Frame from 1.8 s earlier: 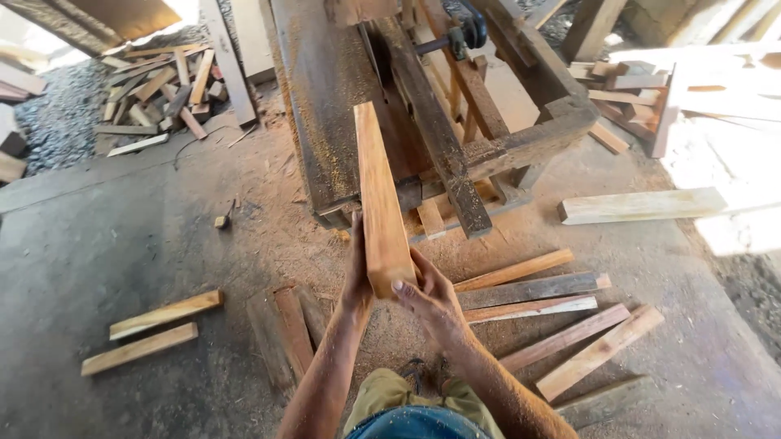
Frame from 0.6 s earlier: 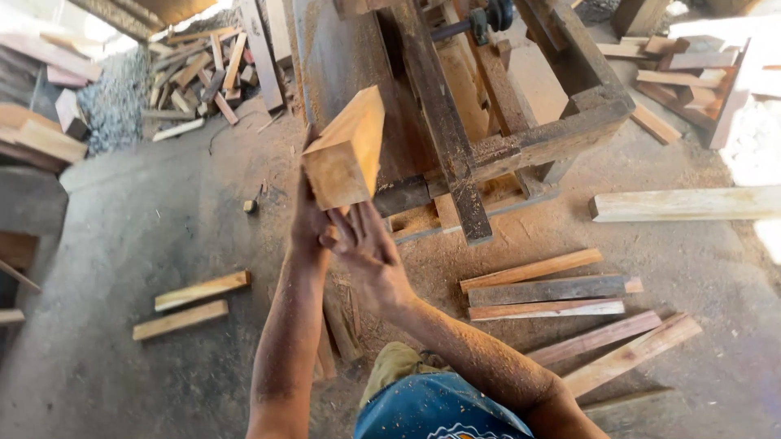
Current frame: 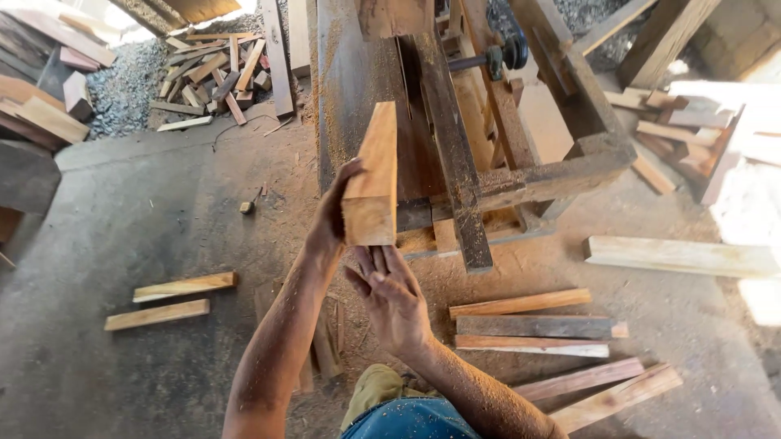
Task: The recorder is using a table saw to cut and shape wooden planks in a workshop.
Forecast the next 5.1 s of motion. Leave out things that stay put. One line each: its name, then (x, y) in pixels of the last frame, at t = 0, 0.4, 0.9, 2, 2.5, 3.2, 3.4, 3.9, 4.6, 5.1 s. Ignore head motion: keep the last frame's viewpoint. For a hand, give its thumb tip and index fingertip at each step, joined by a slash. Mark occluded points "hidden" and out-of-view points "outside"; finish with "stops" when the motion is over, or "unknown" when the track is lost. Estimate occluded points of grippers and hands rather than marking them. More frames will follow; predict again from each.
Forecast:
reddish-brown wooden plank: (375, 165) (380, 163) (376, 147) (437, 244) (433, 233) (430, 218) (431, 217) (434, 217) (427, 206) (426, 213)
left hand: (350, 171)/(362, 169) (364, 162)/(375, 167) (352, 125)/(377, 138) (438, 258)/(422, 236) (423, 184)/(412, 178) (423, 163)/(411, 162) (424, 162)/(410, 161) (424, 165)/(412, 163) (419, 153)/(414, 153) (420, 160)/(411, 159)
right hand: (376, 275)/(376, 227) (397, 264)/(389, 226) (368, 241)/(384, 188) (475, 370)/(463, 366) (464, 353)/(460, 353) (454, 337)/(454, 344) (453, 335)/(453, 341) (456, 338)/(454, 340) (454, 320)/(449, 320) (453, 329)/(451, 333)

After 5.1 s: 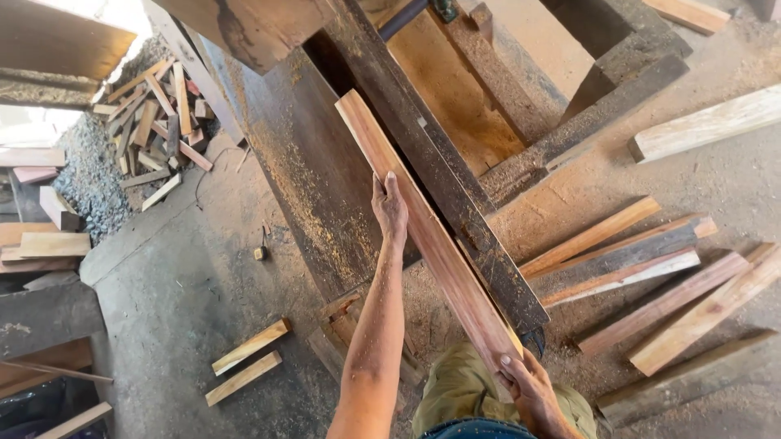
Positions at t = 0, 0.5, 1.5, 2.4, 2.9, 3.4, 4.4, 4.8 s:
reddish-brown wooden plank: (425, 229) (425, 228) (418, 216) (417, 206) (415, 196) (414, 188) (401, 187) (397, 184)
left hand: (389, 173)/(378, 166) (389, 172)/(380, 165) (382, 160)/(378, 155) (379, 149)/(368, 148) (380, 144)/(365, 145) (375, 134)/(362, 137) (412, 192)/(394, 195) (409, 190)/(392, 193)
right hand: (509, 356)/(506, 343) (511, 354)/(509, 343) (500, 338)/(507, 333) (499, 320)/(501, 316) (498, 311)/(498, 319) (501, 306)/(497, 310) (477, 312)/(470, 269) (476, 307)/(467, 268)

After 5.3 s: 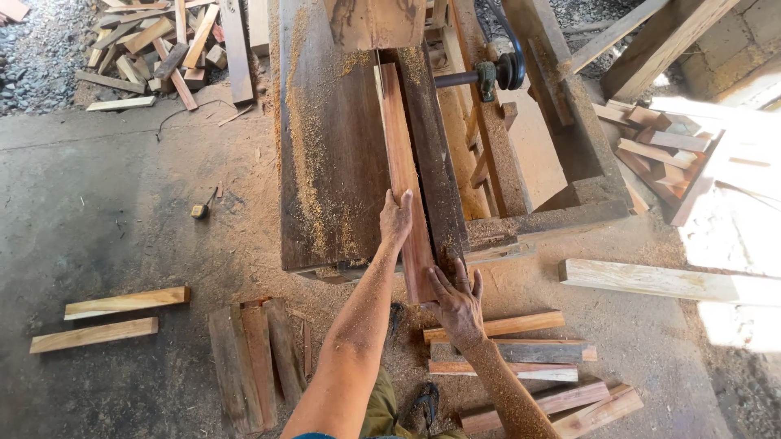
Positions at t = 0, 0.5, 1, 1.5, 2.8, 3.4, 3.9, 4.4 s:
reddish-brown wooden plank: (402, 178) (403, 173) (408, 168) (412, 183) (411, 171) (408, 161) (408, 157) (406, 154)
left hand: (408, 190)/(388, 189) (407, 186)/(388, 186) (409, 182)/(389, 181) (408, 201)/(406, 207) (414, 208)/(395, 207) (410, 202)/(400, 206) stops
right hand: (425, 307)/(430, 267) (420, 301)/(429, 264) (420, 297)/(429, 260) (433, 310)/(435, 277) (432, 295)/(431, 262) (431, 286)/(427, 255) (424, 288)/(427, 252) (423, 281)/(426, 246)

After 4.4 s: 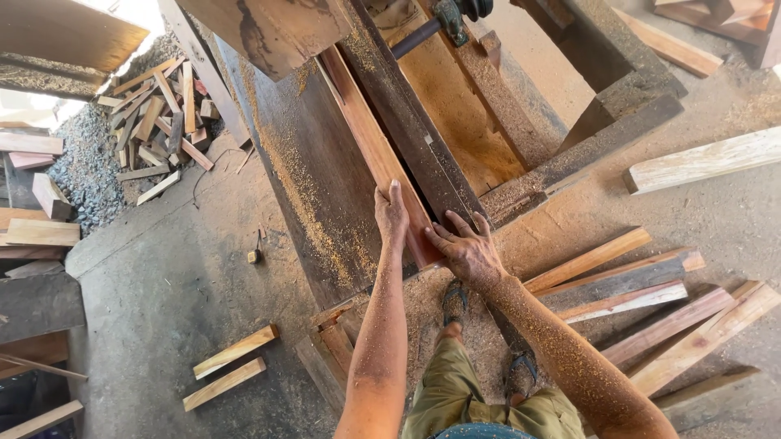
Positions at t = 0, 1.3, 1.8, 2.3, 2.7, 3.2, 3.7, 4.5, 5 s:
reddish-brown wooden plank: (371, 141) (354, 135) (354, 132) (357, 124) (362, 132) (364, 128) (362, 114) (354, 111) (353, 107)
left hand: (393, 181)/(391, 186) (400, 207)/(381, 201) (399, 203)/(379, 198) (398, 194)/(377, 190) (396, 195)/(375, 192) (396, 189)/(375, 186) (397, 177)/(375, 175) (392, 172)/(372, 171) (391, 169)/(370, 168)
right hand: (434, 263)/(424, 228) (429, 243)/(413, 213) (430, 238)/(410, 210) (427, 230)/(414, 201) (426, 229)/(420, 203) (426, 223)/(419, 198) (435, 207)/(420, 187) (423, 202)/(414, 182) (420, 201)/(411, 179)

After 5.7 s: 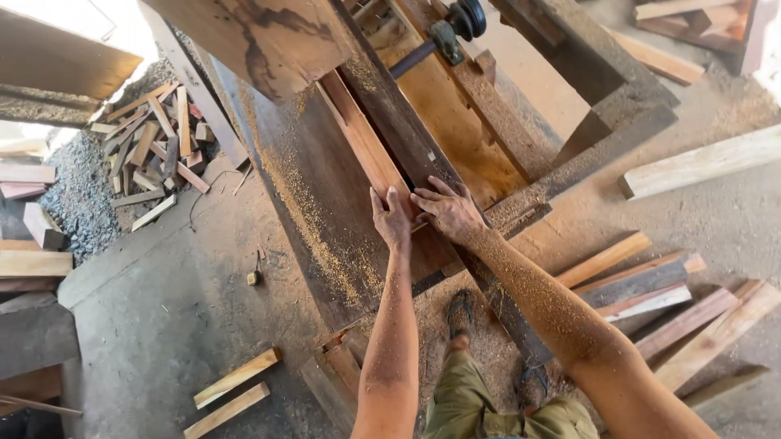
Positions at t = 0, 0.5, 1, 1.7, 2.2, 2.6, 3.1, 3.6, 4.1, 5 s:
reddish-brown wooden plank: (358, 128) (354, 116) (356, 110) (359, 103) (355, 108) (357, 111) (357, 115) (360, 111) (361, 108) (364, 115)
left hand: (389, 186)/(369, 186) (389, 178)/(368, 177) (389, 171)/(367, 171) (371, 169)/(372, 160) (372, 171)/(370, 161) (372, 175)/(370, 165) (371, 171)/(369, 162) (370, 169)/(367, 160) (370, 165)/(368, 155) (392, 199)/(387, 183)
right hand: (420, 217)/(412, 195) (431, 203)/(410, 187) (422, 201)/(409, 182) (416, 191)/(409, 168) (416, 195)/(410, 171) (411, 198)/(409, 174) (411, 195)/(407, 172) (410, 192)/(405, 169) stops

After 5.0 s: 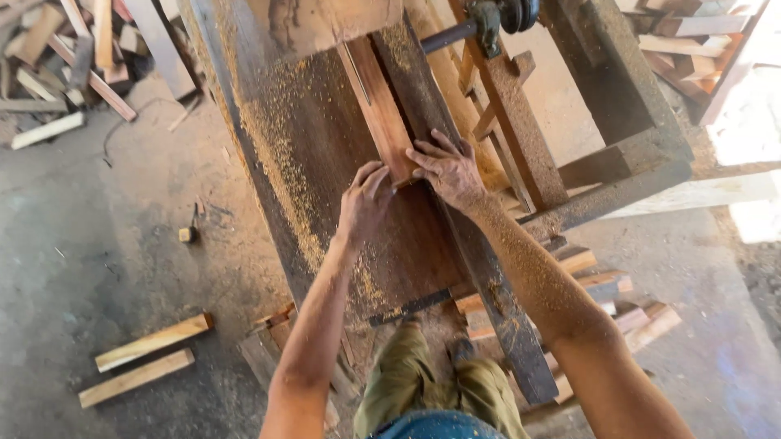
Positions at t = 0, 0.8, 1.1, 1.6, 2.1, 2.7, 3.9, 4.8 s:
left hand: (390, 188)/(386, 168) (386, 184)/(384, 167) (385, 182)/(382, 166) (382, 176)/(380, 160) (383, 170)/(379, 153) (381, 164)/(376, 146) (379, 152)/(373, 134) (370, 132)/(369, 116)
right hand: (413, 177)/(407, 153) (409, 174)/(402, 152) (406, 172)/(399, 150) (404, 167)/(399, 145) (403, 160)/(397, 138) (399, 152)/(394, 131) (397, 141)/(391, 120) (396, 123)/(388, 103)

